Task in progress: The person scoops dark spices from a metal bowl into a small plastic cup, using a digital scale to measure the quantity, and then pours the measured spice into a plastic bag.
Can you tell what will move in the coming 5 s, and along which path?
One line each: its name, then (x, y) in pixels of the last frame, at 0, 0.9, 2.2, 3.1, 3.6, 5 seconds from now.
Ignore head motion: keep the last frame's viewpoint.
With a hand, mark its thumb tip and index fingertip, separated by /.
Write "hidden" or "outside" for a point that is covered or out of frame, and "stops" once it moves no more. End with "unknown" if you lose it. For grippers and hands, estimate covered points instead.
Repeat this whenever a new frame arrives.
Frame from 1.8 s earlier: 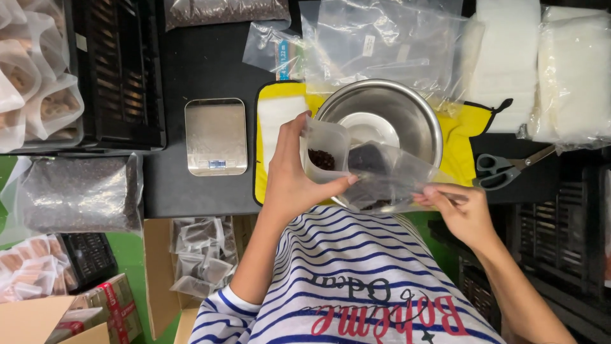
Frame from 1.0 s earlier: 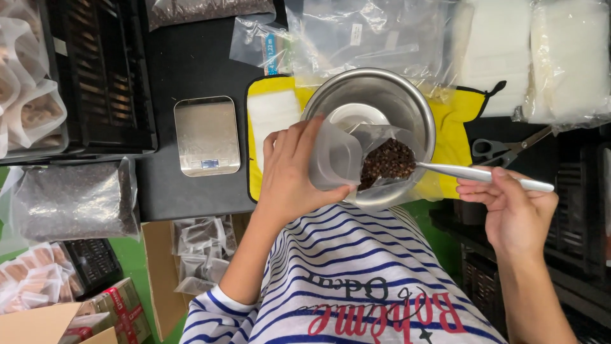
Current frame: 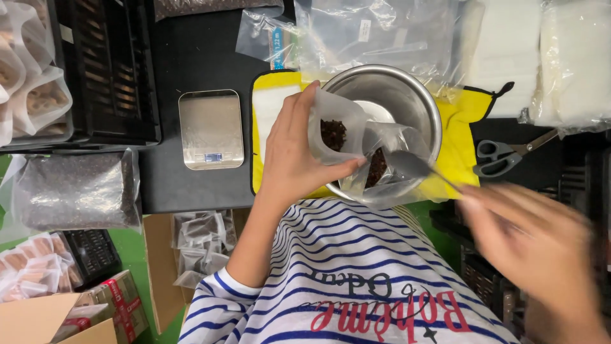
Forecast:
small frosted zip pouch: (336, 132) (326, 130) (285, 128) (170, 131) (170, 131) (319, 165)
long metal spoon: (441, 179) (431, 169) (472, 196) (393, 148) (410, 140) (393, 174)
clear plastic bag of dark spice: (391, 170) (391, 170) (391, 170) (353, 163) (360, 160) (363, 181)
left hand: (363, 159)/(321, 85) (353, 160)/(307, 89) (316, 145)/(268, 93) (368, 194)/(345, 212) (349, 159)/(338, 192) (330, 184)/(296, 131)
right hand: (470, 207)/(459, 192) (467, 167)/(451, 166) (556, 250)/(529, 233) (402, 162)/(400, 154) (420, 148)/(419, 142) (327, 193)/(331, 139)

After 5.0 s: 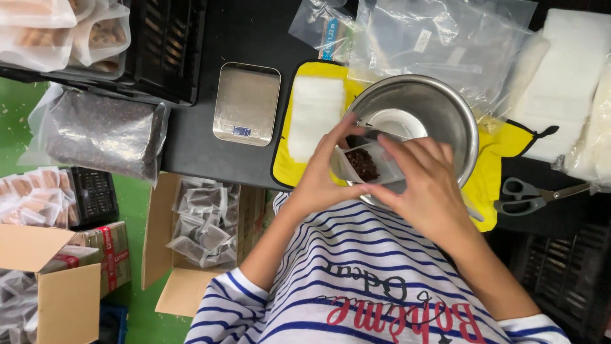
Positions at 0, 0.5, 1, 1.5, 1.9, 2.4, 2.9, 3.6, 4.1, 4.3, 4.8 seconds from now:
small frosted zip pouch: (365, 161) (360, 179) (294, 210) hidden hidden hidden hidden hidden hidden hidden hidden
small frosted zip pouch: (315, 115) (315, 115) (315, 115) (315, 115) (315, 115) (325, 110) (376, 170) (409, 152) (383, 112) (402, 119) (386, 115)
left hand: (369, 182)/(349, 123) (367, 180)/(370, 179) (271, 212)/(281, 209) (244, 184)/(245, 177) (311, 108)/(286, 89) (302, 107)/(299, 95) (339, 184)/(349, 184) (403, 195)/(389, 195) (405, 175)/(389, 194) (387, 167)/(380, 187) (408, 175)/(406, 180)
right hand: (364, 190)/(382, 138) (368, 176)/(371, 179) (325, 202)/(328, 198) (422, 167)/(423, 160) (469, 199)/(467, 193) (451, 177)/(450, 162) (381, 143)/(386, 128) (384, 208)/(378, 183) (413, 174)/(416, 190) (430, 158)/(436, 188) (424, 161)/(406, 144)

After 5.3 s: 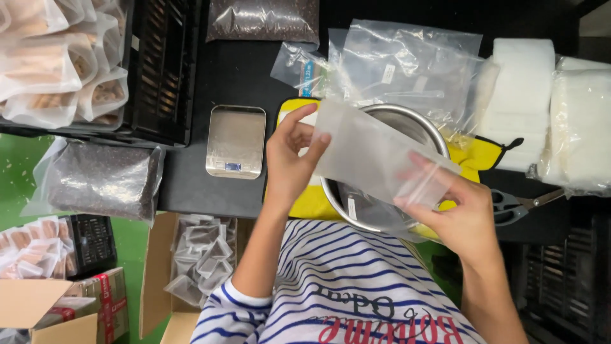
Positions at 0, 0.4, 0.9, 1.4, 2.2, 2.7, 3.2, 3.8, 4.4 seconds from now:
small frosted zip pouch: (377, 158) (378, 156) (402, 164) (383, 178) (315, 190) (333, 186) (337, 193) (331, 191) (355, 191)
long metal spoon: (406, 204) (406, 204) (406, 204) (406, 204) (390, 198) (394, 195) (391, 198) (422, 196) (445, 197)
clear plastic bag of dark spice: (374, 207) (374, 207) (374, 207) (374, 207) (376, 188) (385, 189) (386, 187) (406, 193) (406, 193)
left hand: (325, 136)/(310, 104) (315, 129)/(293, 119) (329, 141)/(322, 144) (393, 204)/(389, 146) (314, 146)/(335, 153) (324, 143)/(351, 155) (330, 149)/(355, 162) (322, 153)/(349, 158) (360, 227)/(365, 152)
right hand: (390, 198)/(409, 153) (394, 199)/(416, 151) (424, 209)/(438, 165) (477, 197)/(479, 198) (403, 207)/(407, 209) (428, 206)/(430, 210) (412, 205)/(416, 211) (435, 202)/(426, 198) (462, 202)/(455, 194)

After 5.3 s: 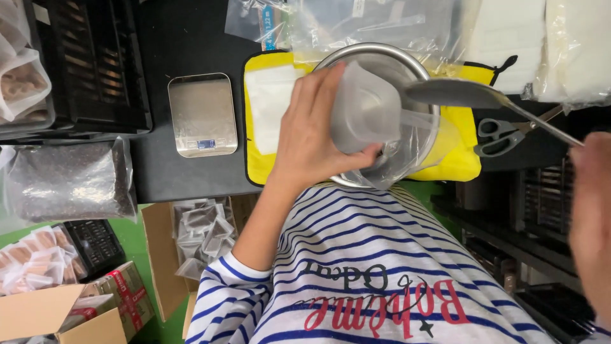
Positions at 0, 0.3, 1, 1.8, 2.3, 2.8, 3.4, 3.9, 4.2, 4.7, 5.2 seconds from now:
small frosted zip pouch: (365, 110) (330, 101) (317, 103) (330, 128) (351, 127) (347, 96) (313, 104) (322, 105) (333, 115) (359, 121) (334, 96)
long metal spoon: (501, 101) (379, 144) (377, 155) (438, 139) (458, 114) (483, 121) (377, 154) (426, 130) (443, 141) (466, 113) (477, 133)
clear plastic bag of dark spice: (401, 153) (401, 153) (371, 155) (389, 156) (389, 156) (389, 156) (377, 152) (381, 149) stops
left hand: (377, 144)/(343, 68) (348, 136)/(310, 59) (337, 138)/(296, 68) (342, 161)/(320, 90) (363, 156)/(336, 85) (366, 128)/(320, 55) (334, 133)/(286, 66) (340, 134)/(298, 66) (345, 147)/(315, 78) (369, 149)/(345, 78) (351, 127)/(313, 58)
right hand: (556, 185)/(564, 156) (406, 127)/(403, 129) (408, 155)/(407, 163) (468, 141)/(464, 137) (500, 118)/(493, 104) (563, 174)/(549, 166) (409, 152)/(407, 158) (446, 131)/(442, 129) (471, 143)/(468, 139) (499, 111)/(496, 103) (524, 170)/(521, 182)

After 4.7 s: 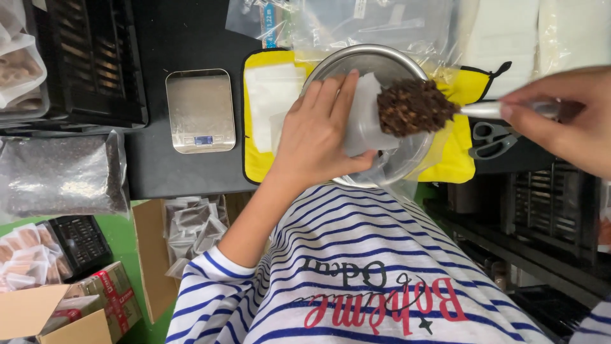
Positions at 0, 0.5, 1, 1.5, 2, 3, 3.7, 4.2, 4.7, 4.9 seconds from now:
small frosted zip pouch: (365, 117) (341, 91) (216, 87) (170, 89) (170, 89) (276, 86) (358, 106) (360, 106) (186, 100) (176, 109)
long metal spoon: (473, 110) (485, 132) (385, 124) (404, 133) (409, 125) (462, 105) (472, 128) (489, 118) (447, 162) (452, 148)
left hand: (374, 145)/(352, 73) (357, 123)/(323, 51) (235, 97)/(194, 59) (199, 100)/(114, 105) (172, 124)/(93, 136) (294, 107)/(244, 48) (367, 139)/(343, 52) (369, 139)/(342, 46) (207, 104)/(151, 79) (202, 105)/(115, 100)
right hand: (501, 110)/(497, 103) (523, 168)/(520, 181) (425, 137)/(409, 120) (418, 153)/(406, 141) (416, 134)/(410, 122) (544, 158)/(523, 134) (547, 132)/(523, 131) (576, 129)/(556, 127) (481, 189)/(470, 179) (489, 174)/(478, 163)

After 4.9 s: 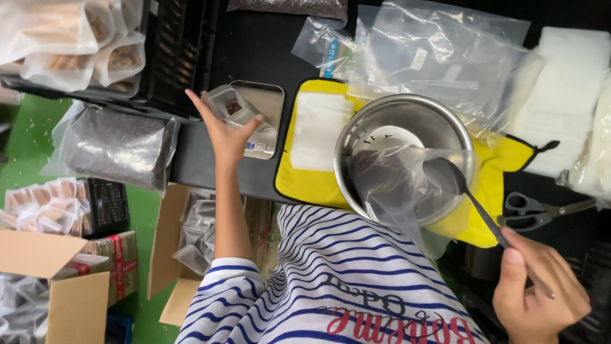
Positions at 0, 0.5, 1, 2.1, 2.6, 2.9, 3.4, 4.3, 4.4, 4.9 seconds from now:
small frosted zip pouch: (237, 113) (237, 113) (237, 113) (361, 190) (354, 197) (357, 184) (365, 185) (351, 186) (351, 185) (352, 176)
long metal spoon: (482, 212) (467, 203) (435, 189) hidden hidden hidden (417, 214) hidden hidden hidden
left hand: (259, 114)/(190, 94) (240, 133)/(160, 117) (248, 127)/(173, 106) (358, 201)/(357, 181) (353, 197)/(351, 198) (339, 185)/(340, 179) (348, 185)/(346, 183) (352, 191)/(358, 196) (356, 196)/(360, 196) (355, 185)/(351, 195)
right hand: (514, 247)/(505, 233) (485, 222)/(481, 211) (443, 202)/(441, 191) (369, 197)/(374, 196) (356, 194)/(362, 199) (366, 199)/(368, 166) (419, 155)/(426, 156) (352, 203)/(353, 189) (352, 210)/(354, 192) (357, 184)/(371, 195)

